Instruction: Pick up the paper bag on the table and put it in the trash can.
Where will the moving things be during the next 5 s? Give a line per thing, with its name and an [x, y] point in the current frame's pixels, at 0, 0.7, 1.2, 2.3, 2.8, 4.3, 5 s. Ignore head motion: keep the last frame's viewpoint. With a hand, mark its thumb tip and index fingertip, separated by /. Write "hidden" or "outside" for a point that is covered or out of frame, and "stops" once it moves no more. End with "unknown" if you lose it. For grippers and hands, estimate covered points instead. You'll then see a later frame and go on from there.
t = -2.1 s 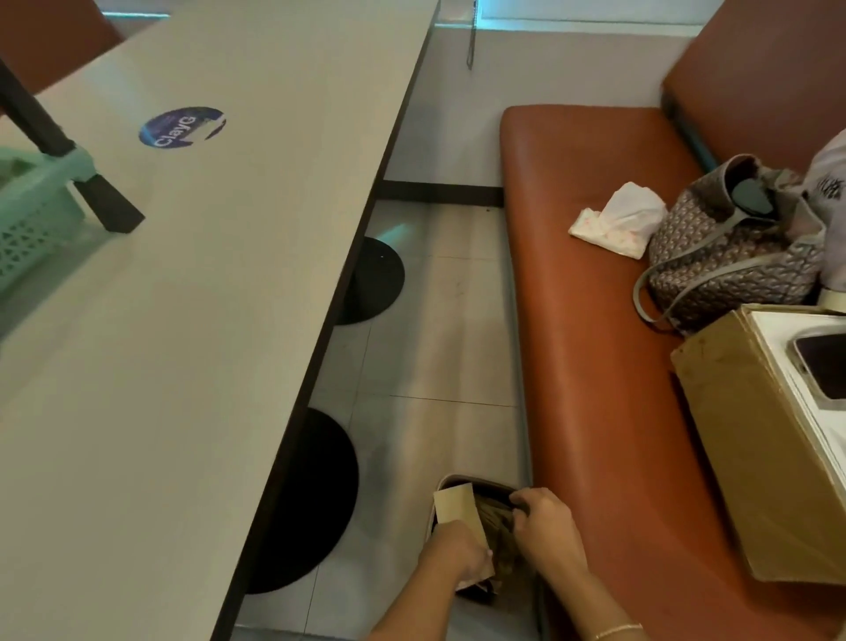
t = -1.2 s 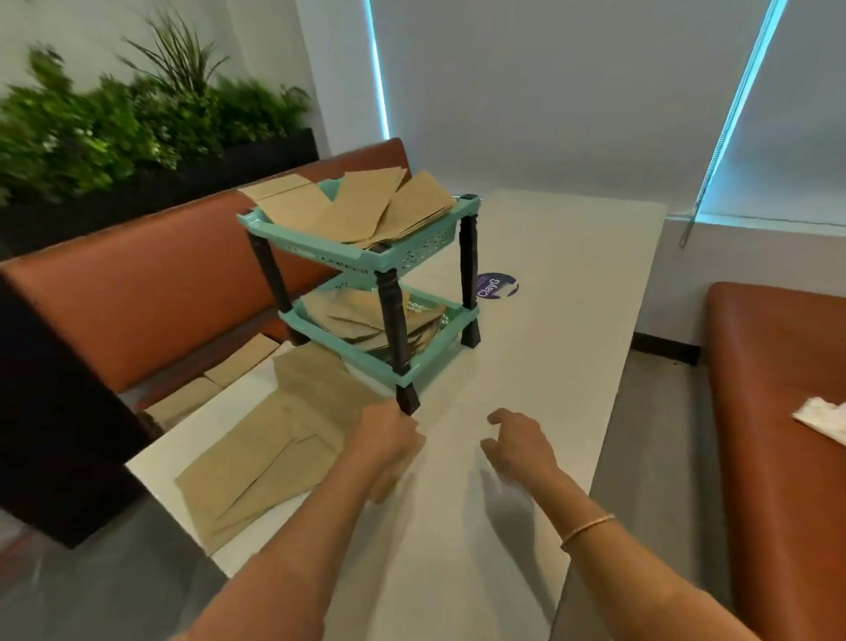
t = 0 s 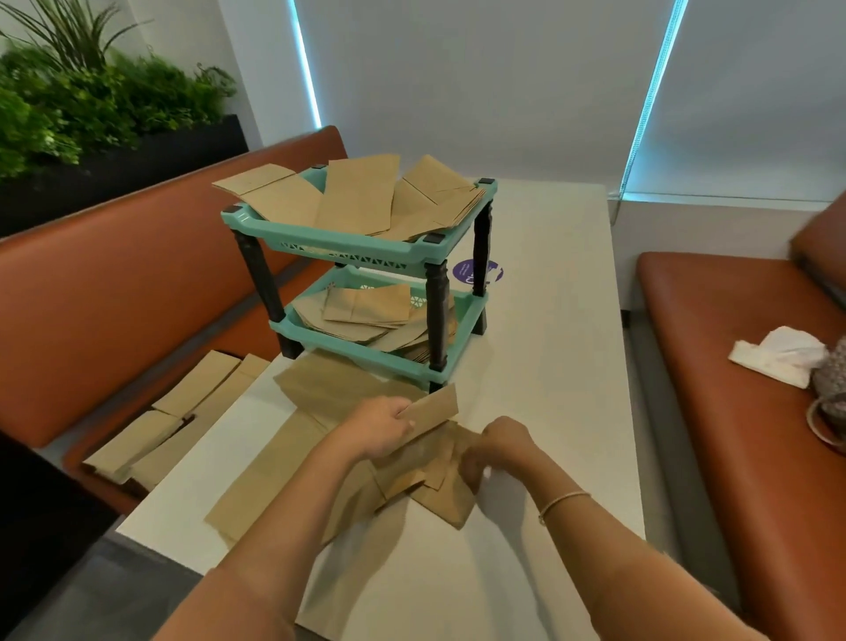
brown paper bag: [415, 420] [519, 407] [752, 448] [676, 591] [686, 623] stops
brown paper bag: [451, 484] [601, 417] [780, 531] [696, 609] [709, 581] hidden hidden
brown paper bag: [416, 465] [416, 465] [416, 465] [416, 465] [416, 465] [455, 456] [474, 462]
brown paper bag: [328, 385] [328, 385] [328, 385] [328, 385] [328, 385] [328, 385] [349, 394]
left hand: [418, 418]/[422, 422] [518, 371]/[534, 374] [745, 418]/[757, 409] [687, 564]/[696, 570] [667, 554]/[657, 546] [372, 422]/[333, 424] [380, 428]/[367, 420]
right hand: [464, 467]/[478, 460] [677, 384]/[648, 366] [831, 526]/[792, 508] [695, 583]/[708, 543] [737, 606]/[718, 600] [457, 461]/[490, 416] [508, 454]/[501, 450]

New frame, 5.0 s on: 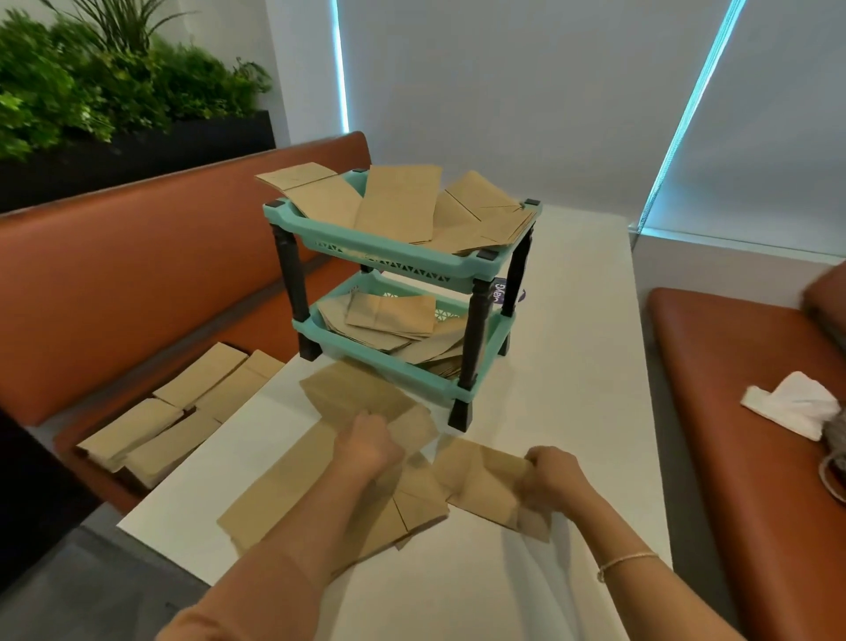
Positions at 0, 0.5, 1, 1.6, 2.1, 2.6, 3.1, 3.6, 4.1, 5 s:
brown paper bag: [490, 486] [511, 458] [563, 469] [824, 565] outside outside [705, 640] hidden hidden hidden
brown paper bag: [366, 403] [432, 428] [493, 439] [798, 465] [673, 575] outside outside outside stops
long brown paper bag: [278, 492] [278, 492] [278, 492] [278, 492] [278, 492] [278, 492] [278, 492] [278, 492] [278, 492] [294, 476]
left hand: [401, 442]/[387, 433] [439, 421]/[412, 426] [559, 474]/[546, 483] [833, 475]/[792, 433] [700, 594]/[680, 582] [677, 639]/[677, 639] outside/[681, 617] [722, 563]/[710, 542] [521, 465]/[511, 442] [314, 468]/[318, 465]
right hand: [532, 483]/[524, 477] [564, 445]/[540, 435] [559, 449]/[569, 461] outside outside outside outside/[734, 608] [767, 555]/[737, 534] [614, 483]/[596, 461] [399, 512]/[431, 475]

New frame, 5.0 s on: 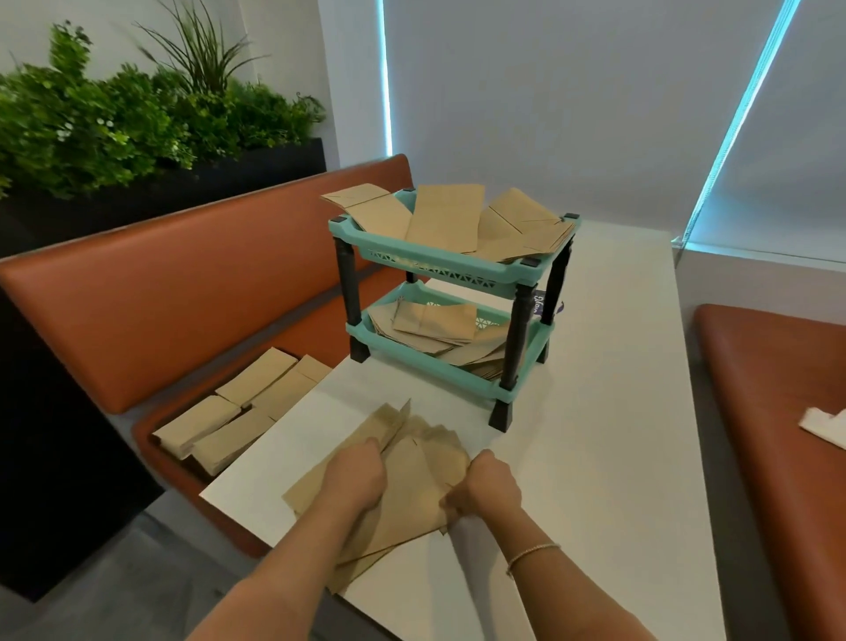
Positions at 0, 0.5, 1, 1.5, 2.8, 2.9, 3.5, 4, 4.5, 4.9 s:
long brown paper bag: [354, 456] [426, 382] [686, 525] hidden hidden hidden hidden hidden hidden hidden
long brown paper bag: [412, 492] [473, 453] outside outside hidden hidden hidden hidden hidden outside
long brown paper bag: hidden [364, 495] [364, 495] [364, 495] [333, 511] [332, 510] [386, 501] [364, 529] [351, 512] [476, 441]
long brown paper bag: hidden hidden hidden hidden hidden hidden hidden [413, 460] [442, 466] [621, 452]
folded brown paper bag: hidden hidden [459, 468] [459, 468] [459, 468] [459, 468] [446, 479] [477, 482] stops
left hand: [367, 456]/[370, 454] [404, 394]/[402, 401] [778, 483]/[778, 480] [796, 543]/[783, 525] [477, 483]/[442, 455] [463, 498]/[431, 462] [395, 448]/[403, 457] [414, 410]/[410, 412] [428, 421]/[421, 411] [488, 374]/[486, 369]
right hand: [444, 501]/[474, 470] [524, 445]/[532, 437] outside outside [560, 470]/[552, 447] [518, 473]/[518, 450] [461, 430]/[468, 442] [424, 431]/[431, 377] [467, 417]/[487, 399] [646, 422]/[643, 405]

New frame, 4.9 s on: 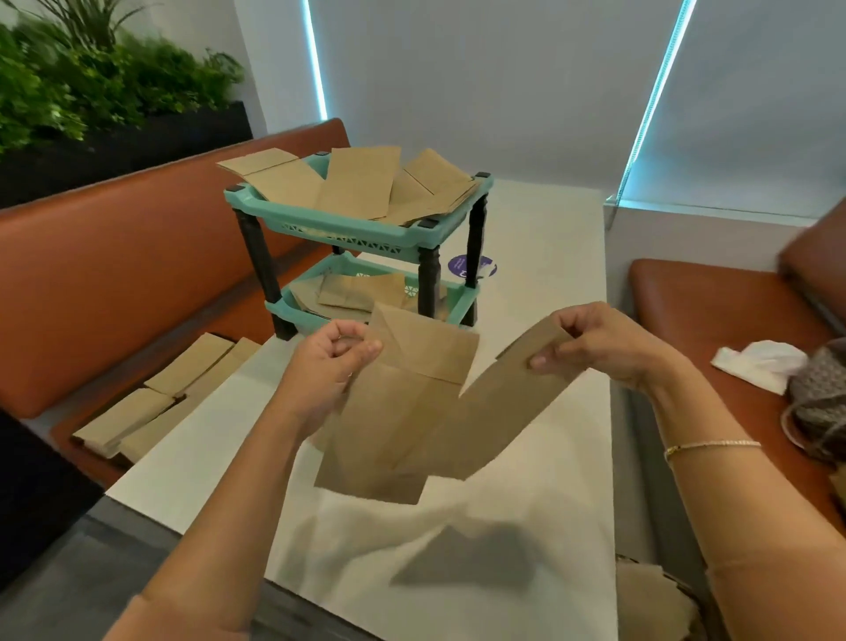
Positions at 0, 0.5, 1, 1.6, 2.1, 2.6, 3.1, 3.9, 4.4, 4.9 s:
long brown paper bag: [394, 407] [625, 452] hidden hidden hidden hidden hidden hidden hidden hidden
long brown paper bag: [500, 403] [767, 466] [673, 589] [660, 606] [660, 606] [660, 606] [660, 606] hidden hidden hidden
folded brown paper bag: [391, 447] [391, 447] [391, 447] [391, 447] [369, 429] [442, 429] [642, 409] [664, 578] [748, 551] hidden
left hand: [379, 339]/[375, 334] [691, 386]/[691, 374] [670, 417]/[674, 415] [515, 417]/[501, 403] [414, 457]/[394, 432] [446, 426]/[443, 413] [587, 392]/[572, 385] [626, 402]/[624, 397] [635, 357]/[630, 354] [491, 207]/[493, 200]
right hand: [526, 372]/[531, 356] [775, 422]/[755, 378] [705, 572]/[673, 547] [643, 426]/[629, 414] [506, 411]/[492, 401] [468, 401]/[481, 398] [651, 424]/[655, 399] [689, 571]/[667, 556] [657, 399]/[640, 391] [540, 212]/[531, 203]

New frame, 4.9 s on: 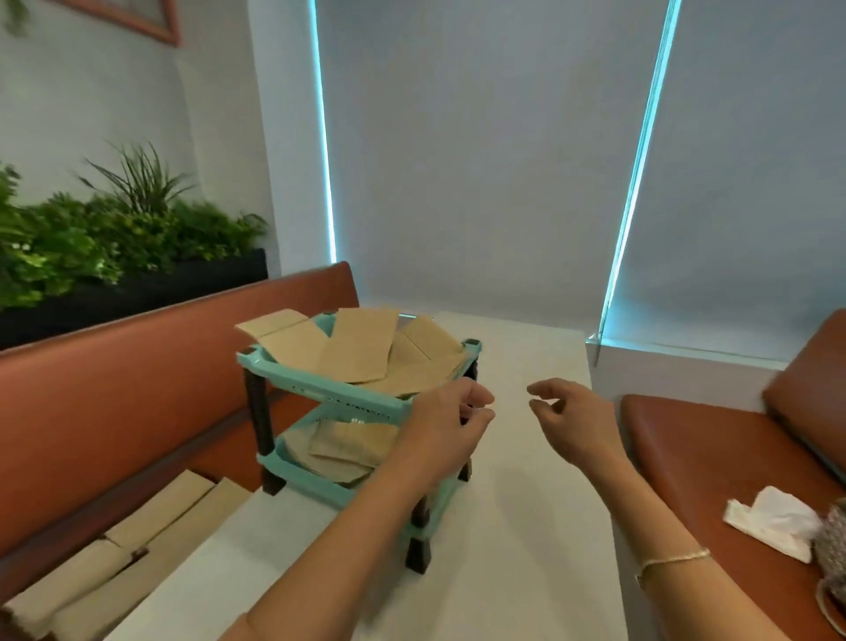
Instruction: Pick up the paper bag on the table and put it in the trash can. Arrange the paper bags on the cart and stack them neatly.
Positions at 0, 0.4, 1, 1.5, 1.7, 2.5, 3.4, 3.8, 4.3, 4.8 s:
flat brown paper bag: [358, 344] [358, 344] [358, 344] [358, 347] [366, 351] [372, 334] [344, 307] [336, 302] [365, 283] [352, 309]
flat brown paper bag: hidden hidden hidden hidden hidden hidden [402, 287] [372, 294] [352, 280] [339, 302]
left hand: [490, 402]/[492, 394] [359, 354]/[362, 350] [321, 328]/[323, 322] [339, 339]/[338, 330] [340, 338]/[338, 319] [346, 309]/[347, 318] [311, 297]/[310, 290] [314, 294]/[316, 282] [297, 275]/[330, 288] [323, 306]/[330, 293]
right hand: [534, 399]/[525, 388] [422, 359]/[470, 357] [365, 343]/[394, 336] [344, 354]/[349, 354] [364, 353]/[360, 352] [384, 302]/[388, 297] [415, 289]/[418, 285] [392, 291]/[389, 289] [371, 291]/[358, 276] [349, 297]/[334, 278]

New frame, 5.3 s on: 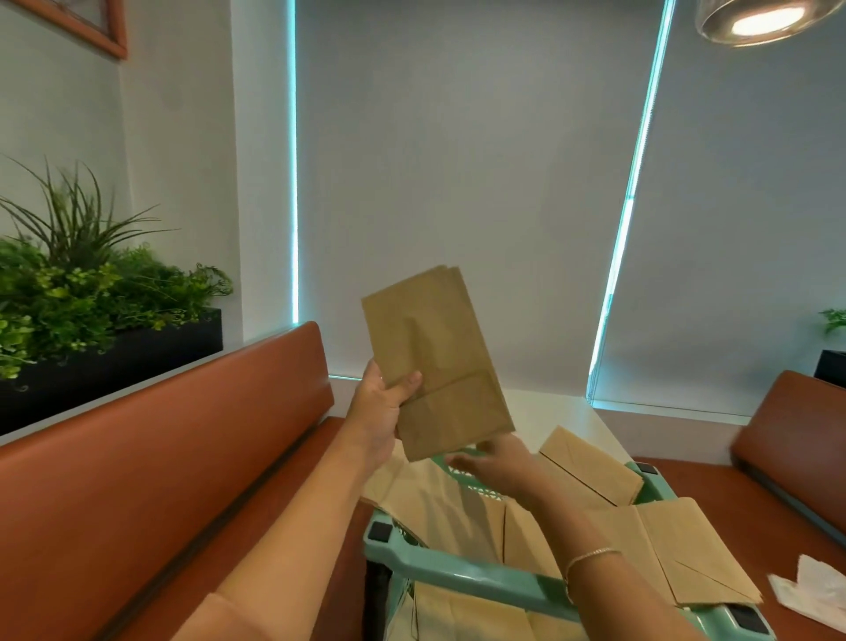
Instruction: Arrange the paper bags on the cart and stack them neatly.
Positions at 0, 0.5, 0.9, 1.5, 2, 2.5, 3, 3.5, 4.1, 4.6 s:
flat brown paper bag: [436, 363] [389, 355] [389, 366] [388, 362] [463, 409] [492, 403] [494, 425] [486, 415] [471, 416] [456, 422]
flat brown paper bag: [440, 363] [393, 355] [393, 366] [392, 362] [466, 409] hidden hidden hidden hidden hidden
flat brown paper bag: [430, 505] [385, 491] [395, 501] [443, 481] [561, 349] [513, 397] [508, 428] [511, 419] [495, 423] [475, 431]
left hand: [422, 373]/[412, 345] [374, 357]/[361, 337] [375, 368]/[365, 351] [374, 363]/[367, 348] [448, 400]/[446, 388] [463, 387]/[481, 395] [490, 409]/[494, 402] [474, 333]/[456, 297] [467, 431]/[462, 410] [455, 435]/[454, 424]
right hand: [439, 460]/[449, 437] [367, 473]/[365, 429] [375, 474]/[372, 433] [449, 427]/[441, 417] [565, 330]/[539, 352] [459, 426]/[443, 430] [502, 418]/[512, 389] [519, 465]/[515, 442] [536, 479]/[545, 436] [604, 533]/[596, 486]

